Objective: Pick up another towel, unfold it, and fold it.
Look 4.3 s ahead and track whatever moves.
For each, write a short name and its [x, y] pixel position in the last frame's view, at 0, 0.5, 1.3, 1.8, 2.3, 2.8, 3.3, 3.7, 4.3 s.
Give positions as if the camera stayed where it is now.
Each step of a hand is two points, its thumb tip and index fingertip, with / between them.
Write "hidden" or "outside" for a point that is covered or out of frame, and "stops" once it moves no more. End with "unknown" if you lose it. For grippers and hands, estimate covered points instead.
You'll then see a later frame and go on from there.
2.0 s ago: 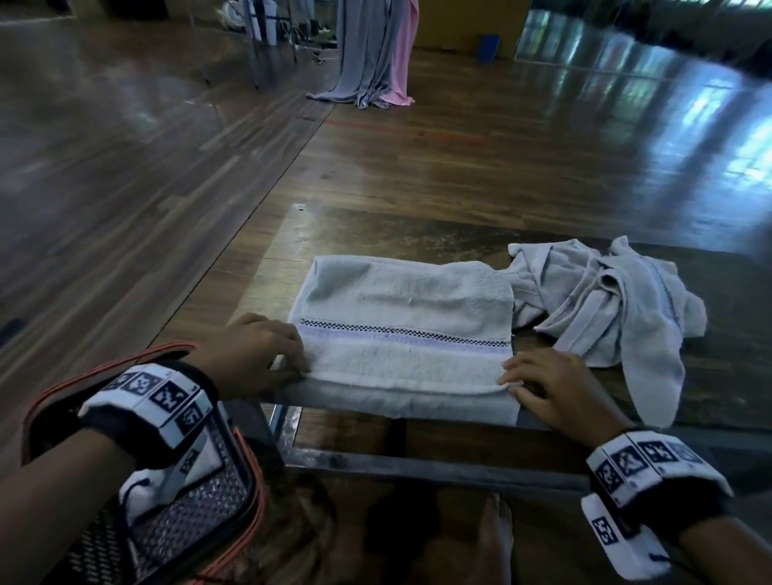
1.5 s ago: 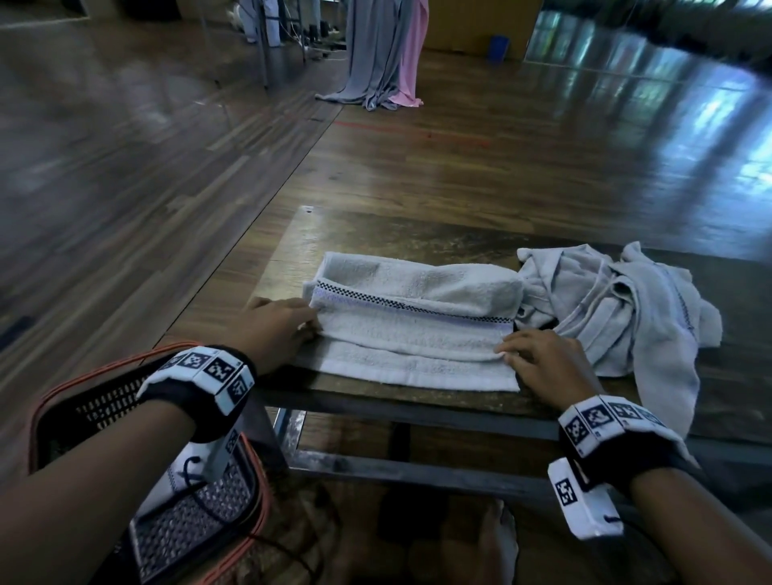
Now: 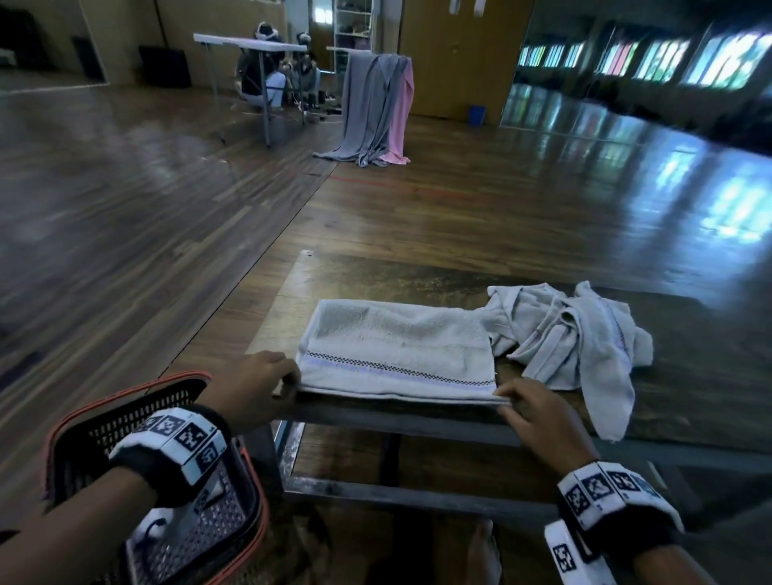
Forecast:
white towel with checkered stripe: [398, 353] [421, 414] [405, 434] [409, 345] [400, 385] [400, 382] [403, 386] [397, 373] [401, 375]
left hand: [297, 388]/[299, 385] [287, 355]/[286, 351] [274, 381]/[278, 381] [299, 261]/[304, 253] [314, 370]/[320, 367] [316, 371]/[321, 364] [317, 372]/[327, 356] [311, 348]/[319, 346] [307, 376]/[315, 370]
right hand: [498, 410]/[493, 399] [583, 377]/[569, 361] [540, 408]/[533, 409] [542, 277]/[537, 273] [488, 392]/[483, 379] [501, 375]/[509, 383] [495, 381]/[505, 375] [478, 373]/[471, 363] [494, 398]/[485, 388]

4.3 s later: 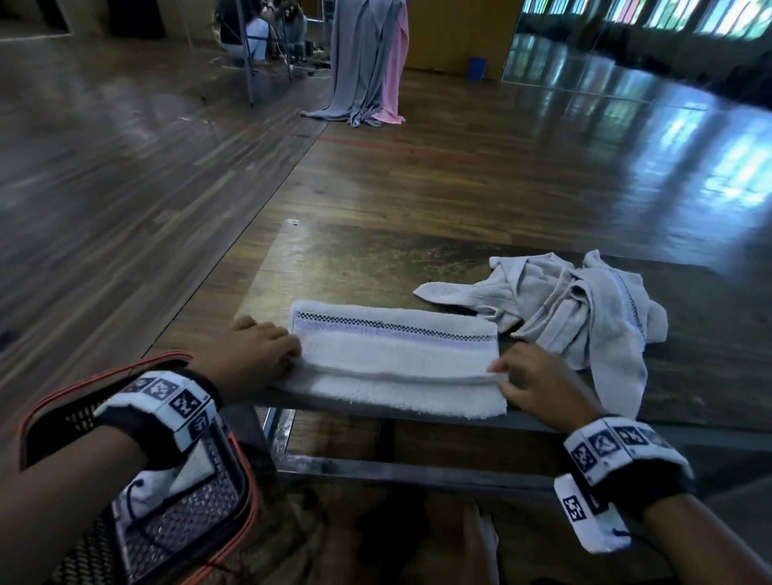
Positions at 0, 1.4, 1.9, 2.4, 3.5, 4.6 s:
white towel with checkered stripe: [396, 358] [395, 345] [394, 350] [391, 363] [397, 354] [379, 324]
left hand: [291, 362]/[301, 354] [291, 344]/[299, 336] [288, 361]/[299, 357] [279, 391]/[291, 380] [380, 368]/[360, 336] [425, 391]/[423, 376]
right hand: [497, 382]/[488, 371] [496, 356]/[489, 346] [503, 398]/[489, 388] [507, 406]/[494, 391] [452, 351]/[456, 335] [471, 355]/[477, 354]

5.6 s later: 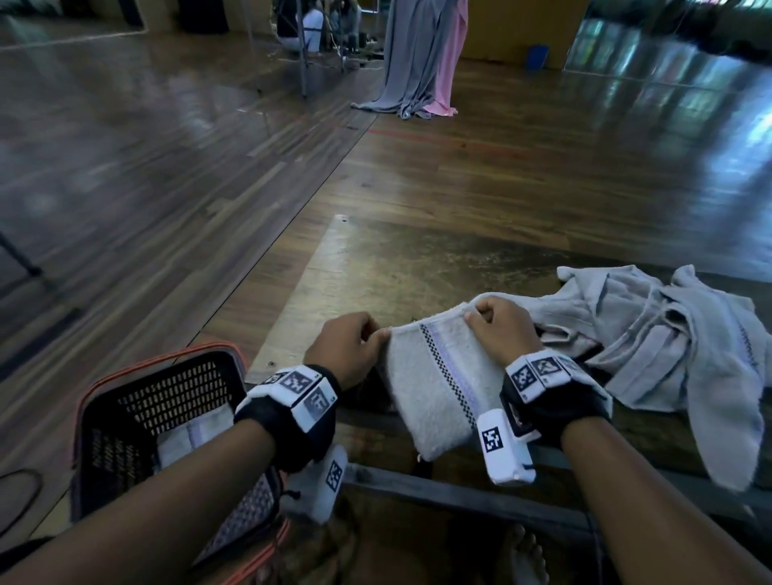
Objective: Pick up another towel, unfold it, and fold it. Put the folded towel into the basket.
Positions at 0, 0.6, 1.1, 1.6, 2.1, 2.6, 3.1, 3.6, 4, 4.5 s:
white towel with checkered stripe: [442, 376] [440, 387] [438, 387] [426, 358] [424, 364] [390, 514] outside [204, 468] [210, 443] [203, 443]
left hand: [387, 327]/[376, 339] [382, 327]/[379, 331] [401, 339]/[403, 320] [399, 346]/[398, 311] [384, 335]/[371, 358] [325, 520]/[344, 489] outside [153, 473]/[151, 481] [167, 459]/[164, 458] [161, 455]/[151, 435]
right hand: [466, 306]/[469, 316] [468, 331]/[477, 338] [465, 320]/[461, 310] [462, 334]/[479, 311] [455, 343]/[475, 365] [446, 524]/[435, 476] [231, 575]/[232, 557] [222, 446]/[221, 449] [226, 424]/[228, 420] [219, 421]/[225, 396]

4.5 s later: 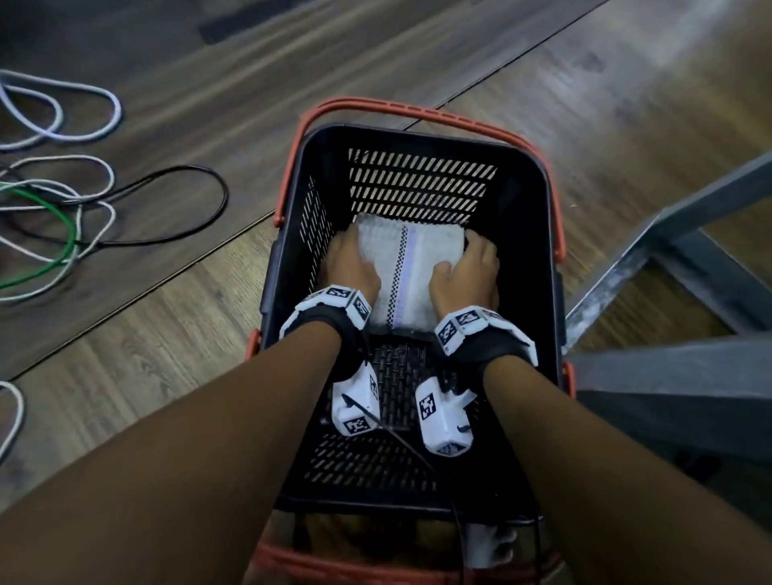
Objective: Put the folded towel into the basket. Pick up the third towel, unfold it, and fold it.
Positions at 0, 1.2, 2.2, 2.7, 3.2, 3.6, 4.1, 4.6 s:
white towel with checkered stripe: [407, 273] [458, 346] stops

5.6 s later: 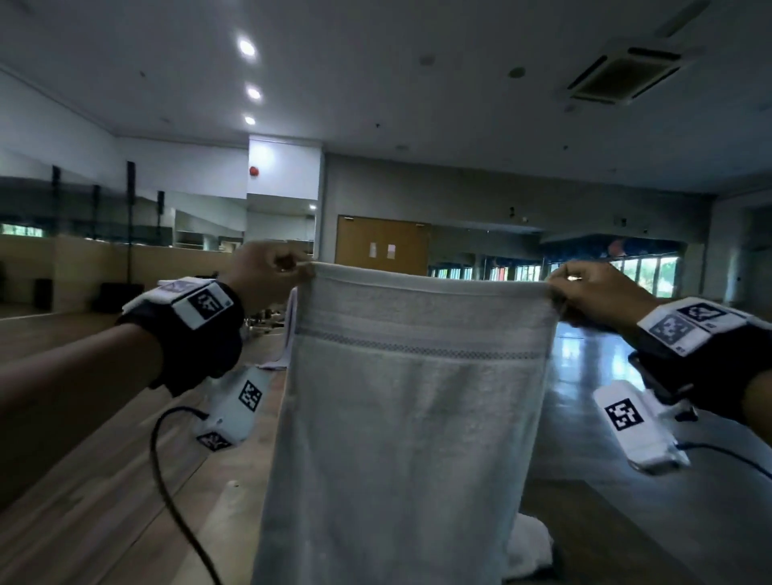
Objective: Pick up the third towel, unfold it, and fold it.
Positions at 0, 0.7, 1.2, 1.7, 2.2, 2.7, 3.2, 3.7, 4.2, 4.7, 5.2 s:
white towel with checkered stripe: [410, 428] [311, 545] outside outside outside [309, 581] [306, 582] outside [306, 572] [305, 576] outside
left hand: [312, 266]/[314, 265] [237, 432]/[239, 427] outside [230, 570]/[233, 570] outside [224, 567]/[227, 569] outside outside [203, 552]/[197, 553] [215, 477]/[215, 474] outside
right hand: [543, 282]/[546, 294] [413, 440]/[407, 437] outside [399, 562]/[395, 559] outside [401, 560]/[398, 556] outside outside [427, 553]/[419, 546] [411, 470]/[404, 465] outside

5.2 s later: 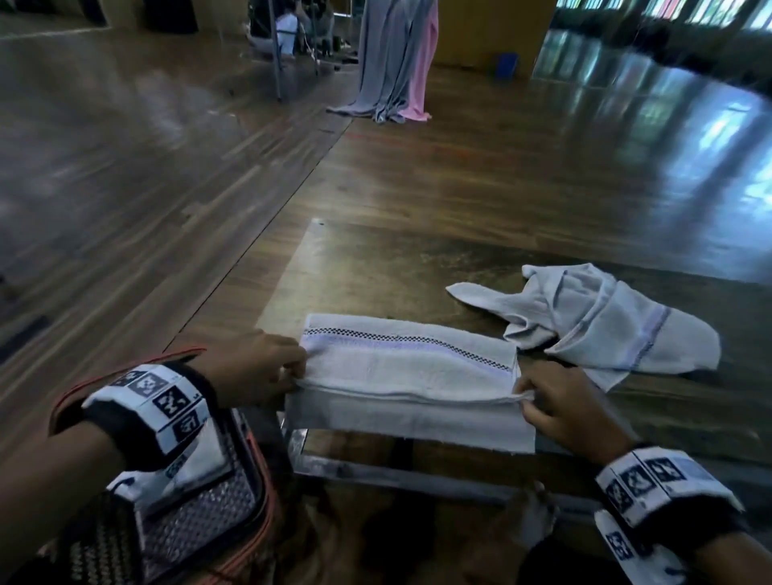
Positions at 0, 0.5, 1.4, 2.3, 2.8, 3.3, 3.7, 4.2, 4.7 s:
white towel with checkered stripe: [410, 380] [409, 344] [406, 354] [399, 374] [398, 363] [408, 390] [409, 379] [400, 354] [400, 345]
left hand: [300, 379]/[305, 372] [306, 330]/[308, 328] [290, 387]/[296, 380] [274, 394]/[283, 382] [273, 373]/[283, 361] [281, 320]/[290, 321] [354, 314]/[356, 289] [383, 345]/[376, 297] [435, 456]/[441, 424]
right hand: [524, 409]/[519, 399] [520, 346]/[516, 337] [531, 400]/[520, 387] [512, 458]/[503, 421] [524, 415]/[519, 400] [537, 349]/[528, 355] [484, 340]/[480, 319] [478, 367]/[475, 343] [494, 375]/[498, 366]

